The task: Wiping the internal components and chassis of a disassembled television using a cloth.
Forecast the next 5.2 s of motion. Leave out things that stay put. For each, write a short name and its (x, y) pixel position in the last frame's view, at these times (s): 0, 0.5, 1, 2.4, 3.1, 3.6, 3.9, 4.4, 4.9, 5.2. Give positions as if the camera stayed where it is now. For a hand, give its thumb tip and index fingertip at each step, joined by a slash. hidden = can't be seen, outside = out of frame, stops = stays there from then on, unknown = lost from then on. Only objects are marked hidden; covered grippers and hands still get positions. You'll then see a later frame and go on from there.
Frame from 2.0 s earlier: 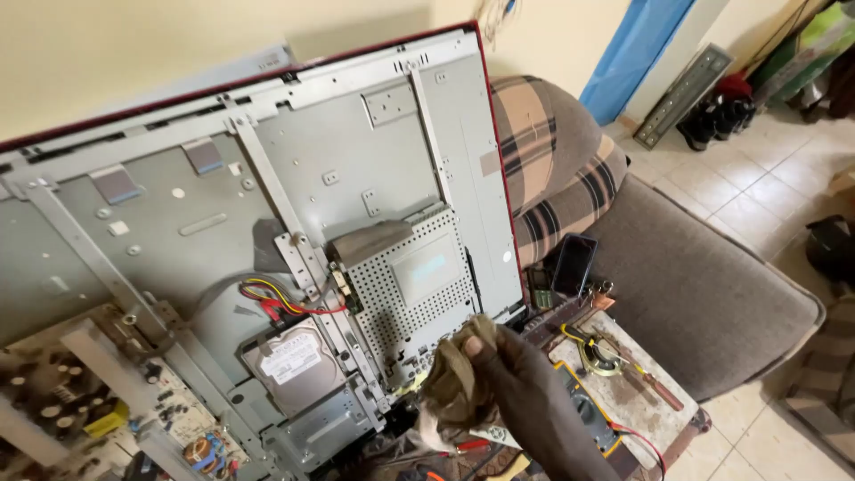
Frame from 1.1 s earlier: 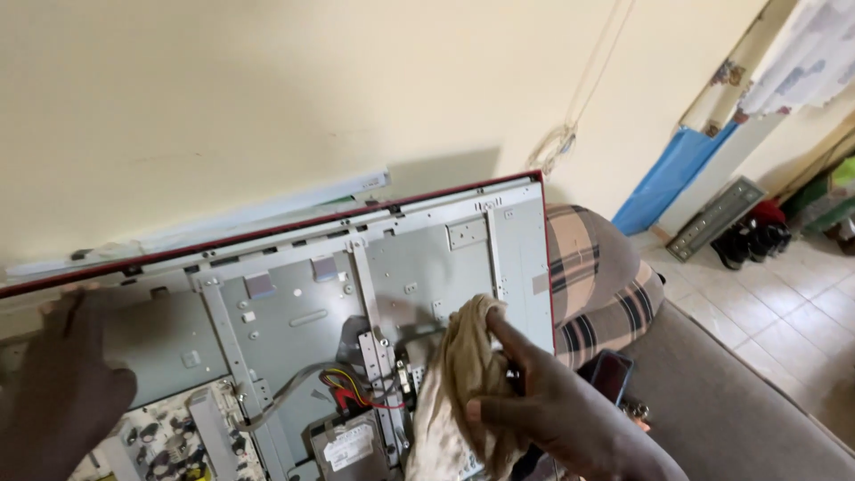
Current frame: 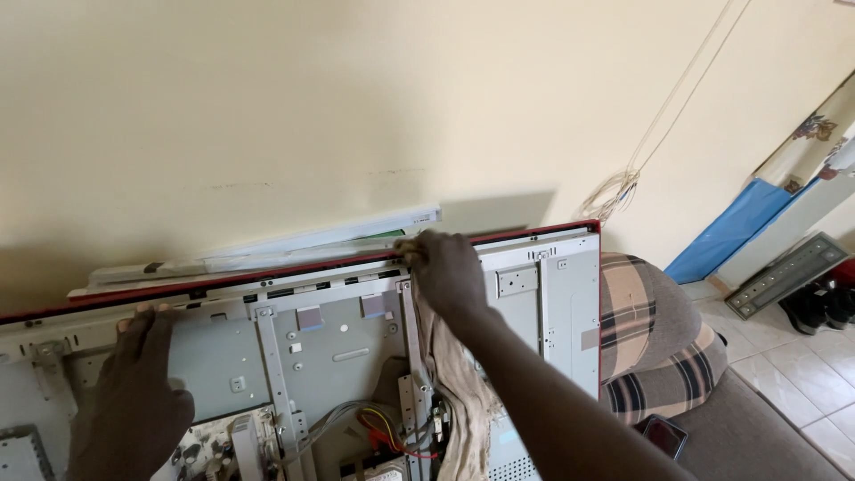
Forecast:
beige cloth rag: (457, 367) (453, 368) (430, 438) (388, 371) (342, 395) (300, 410) (307, 409) (300, 409) (297, 418) (273, 419)
left hand: (173, 387)/(169, 311) (174, 389)/(166, 305) (170, 386)/(165, 310) (72, 388)/(42, 313) outside outside outside outside outside outside/(1, 330)
right hand: (405, 245)/(408, 255) (419, 261)/(404, 254) (294, 295)/(293, 279) (225, 291)/(215, 283) (137, 310)/(120, 307) (97, 383)/(41, 355) (175, 407)/(156, 366) (140, 438)/(100, 397) (182, 394)/(183, 364) (70, 451)/(65, 431)

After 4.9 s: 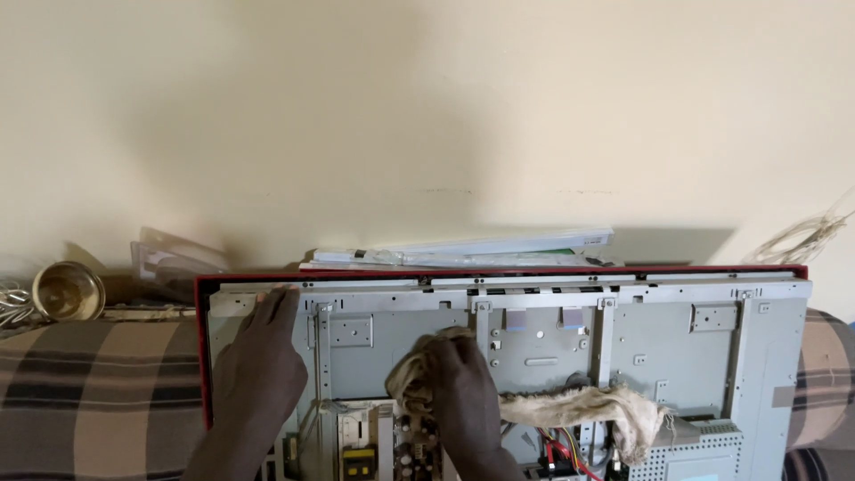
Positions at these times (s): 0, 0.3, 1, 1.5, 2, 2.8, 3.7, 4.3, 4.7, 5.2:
beige cloth rag: (528, 408) (517, 403) (529, 402) (454, 353) (423, 384) (326, 366) (467, 387) (496, 372) (537, 397) (623, 418)
left hand: (280, 349)/(294, 285) (282, 348)/(297, 285) (282, 353)/(293, 285) (199, 343)/(206, 342) (213, 382)/(223, 378) (314, 395)/(299, 370) (465, 362)/(464, 361) (476, 325)/(467, 324) (521, 346)/(520, 338) (541, 348)/(536, 321)
right hand: (424, 364)/(423, 339) (357, 394)/(348, 376) (452, 297)/(444, 300) (274, 330)/(244, 300) (256, 362)/(242, 338) (330, 328)/(315, 340) (511, 389)/(509, 369) (523, 402)/(529, 377) (513, 361)/(505, 360) (640, 405)/(637, 398)

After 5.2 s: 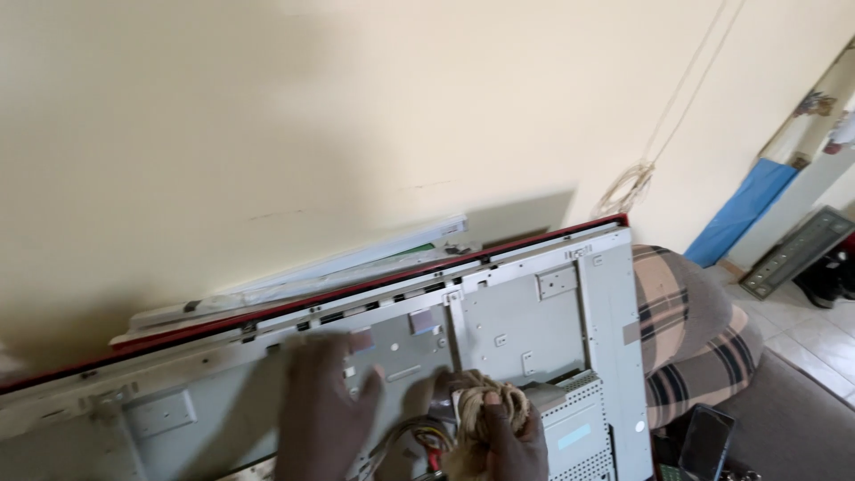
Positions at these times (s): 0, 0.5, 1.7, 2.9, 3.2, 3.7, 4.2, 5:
beige cloth rag: (481, 414) (548, 322) (490, 306) (570, 322) (560, 299) (596, 286) (552, 338) (569, 283)
left hand: (379, 372)/(372, 344) (395, 303)/(398, 279) (397, 302)/(402, 295) stops
right hand: (492, 397)/(493, 388) (543, 316)/(560, 317) (488, 317)/(499, 300) (572, 315)/(581, 326) (563, 314)/(576, 288) (591, 293)/(612, 283) (555, 355)/(557, 314) (567, 298)/(572, 269)

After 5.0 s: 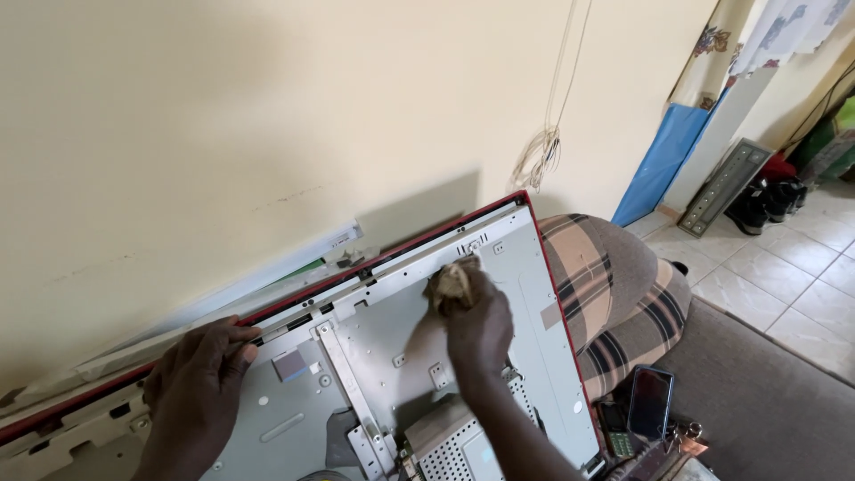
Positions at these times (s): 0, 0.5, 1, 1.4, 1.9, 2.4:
beige cloth rag: (453, 287) (519, 267) (533, 321) (459, 288) (454, 307) (532, 319)
right hand: (452, 305)/(455, 271) (524, 272)/(538, 258) (536, 338)/(533, 298) (466, 317)/(470, 268) (451, 328)/(475, 274) (528, 310)/(528, 314)

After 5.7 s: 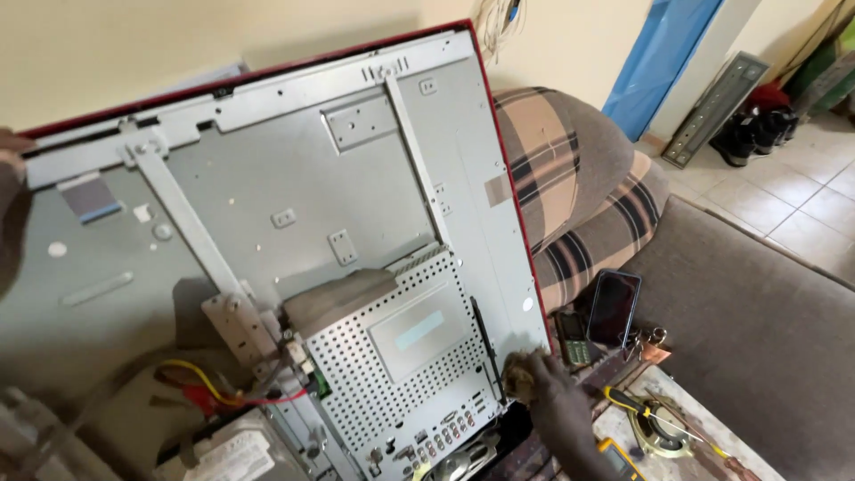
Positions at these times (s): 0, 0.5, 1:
right hand: (541, 399)/(522, 361) (518, 406)/(521, 367) (507, 408)/(513, 365)

